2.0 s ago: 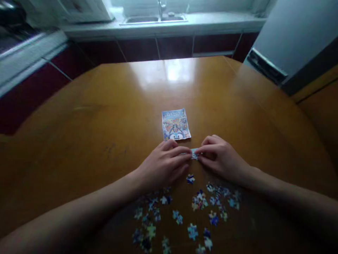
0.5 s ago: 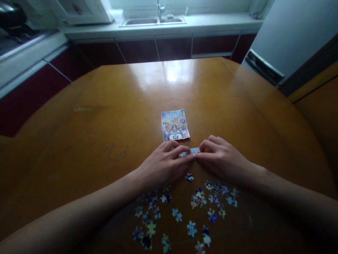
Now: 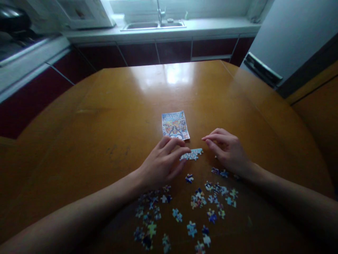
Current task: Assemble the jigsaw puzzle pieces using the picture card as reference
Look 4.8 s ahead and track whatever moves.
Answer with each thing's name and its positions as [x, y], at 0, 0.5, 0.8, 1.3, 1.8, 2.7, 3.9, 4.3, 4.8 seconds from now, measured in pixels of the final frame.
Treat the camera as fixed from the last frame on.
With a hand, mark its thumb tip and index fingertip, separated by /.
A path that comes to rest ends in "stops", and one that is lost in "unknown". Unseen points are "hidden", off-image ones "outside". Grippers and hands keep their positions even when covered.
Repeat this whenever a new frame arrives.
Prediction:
left hand: [185, 160]/[192, 153] [180, 165]/[188, 160] [181, 165]/[189, 160] [179, 161]/[189, 154] [177, 158]/[184, 156] [181, 165]/[189, 159] [168, 143]/[174, 142] stops
right hand: [207, 141]/[202, 142] [201, 158]/[197, 159] [199, 159]/[196, 161] [212, 137]/[206, 139] [218, 133]/[212, 136] [205, 149]/[198, 152] [232, 120]/[226, 123] [228, 123]/[222, 126] [227, 124]/[222, 127]

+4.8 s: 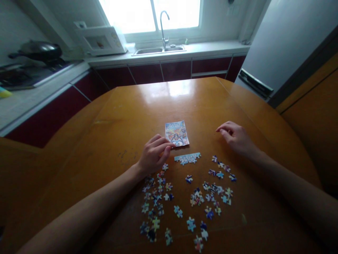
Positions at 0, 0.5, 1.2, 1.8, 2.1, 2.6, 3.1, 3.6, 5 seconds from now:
left hand: [171, 148]/[176, 148] [175, 156]/[181, 153] [183, 173]/[190, 163] [184, 169]/[190, 159] [171, 155]/[176, 147] [168, 149]/[175, 144] [164, 164]/[168, 163] [162, 168]/[166, 167] [158, 167]/[163, 166]
right hand: [221, 131]/[217, 133] [217, 133]/[214, 135] [201, 163]/[194, 164] [205, 148]/[198, 149] [225, 126]/[219, 128] [222, 141]/[218, 141] [225, 166]/[224, 166] [216, 159]/[210, 156] [208, 161]/[207, 163]

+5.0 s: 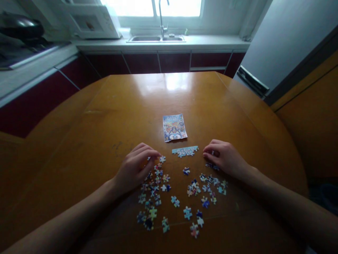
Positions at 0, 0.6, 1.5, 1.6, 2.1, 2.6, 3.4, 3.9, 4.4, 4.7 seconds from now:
green patterned puzzle piece: [165, 224] [165, 224] [165, 224] [165, 224] [165, 224] [165, 224] [165, 224] [166, 226] [170, 215] [170, 215]
left hand: [156, 159]/[161, 158] [151, 151]/[155, 150] [147, 143]/[151, 144] [147, 144]/[151, 144] [149, 144]/[153, 145] [156, 158]/[158, 155] [165, 230]/[169, 234] [163, 227]/[168, 229] [171, 211]/[171, 208] [171, 191]/[172, 189]
right hand: [205, 154]/[204, 156] [212, 160]/[215, 164] [219, 159]/[216, 157] [220, 155]/[216, 153] [219, 143]/[216, 141] [219, 142]/[217, 140] stops

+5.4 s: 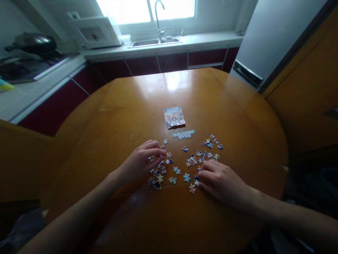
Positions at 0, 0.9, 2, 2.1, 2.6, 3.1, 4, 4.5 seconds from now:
light blue and yellow puzzle piece: [214, 162] [214, 162] [213, 162] [212, 161] [213, 161] [211, 161] [191, 133] [193, 133]
left hand: [164, 158]/[167, 158] [163, 158]/[167, 158] [163, 157]/[167, 157] [163, 156]/[168, 155] [172, 144]/[177, 145] [177, 141]/[182, 142] [185, 140]/[191, 136] [186, 141]/[192, 136]
right hand: [201, 181]/[202, 184] [219, 177]/[214, 179] [218, 163]/[218, 165] [218, 162]/[217, 165] [219, 161]/[218, 164] [218, 161]/[216, 165] [194, 133]/[192, 135] [196, 131]/[195, 134]

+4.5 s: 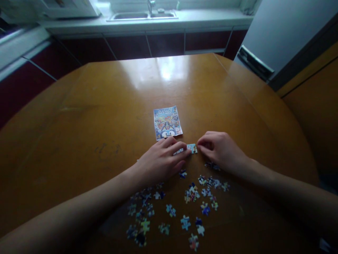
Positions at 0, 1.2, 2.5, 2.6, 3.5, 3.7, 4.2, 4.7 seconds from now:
left hand: [185, 162]/[193, 153] [187, 160]/[195, 151] [171, 157]/[172, 150] [172, 156]/[172, 150] [170, 154]/[178, 155] [169, 154]/[177, 154] [164, 146]/[175, 149] [134, 148]/[143, 148]
right hand: [199, 147]/[198, 150] [203, 144]/[201, 147] [196, 151]/[194, 148] [196, 151]/[194, 148] [200, 151]/[194, 154] [199, 152]/[192, 154] [198, 149]/[194, 152] [214, 130]/[209, 131]

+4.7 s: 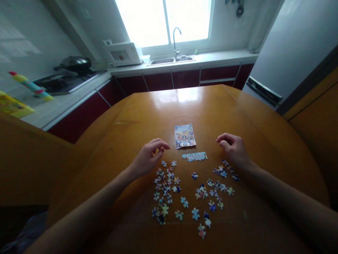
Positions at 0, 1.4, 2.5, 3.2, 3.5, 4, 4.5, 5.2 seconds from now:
left hand: [164, 149]/[169, 150] [161, 159]/[163, 159] [160, 157]/[162, 158] [162, 158]/[162, 158] stops
right hand: [221, 142]/[217, 143] [218, 140]/[215, 141] [220, 139]/[216, 139] [228, 157]/[228, 159] [222, 170]/[227, 170] [230, 178]/[229, 179] [218, 188]/[219, 193] [210, 218]/[213, 221]

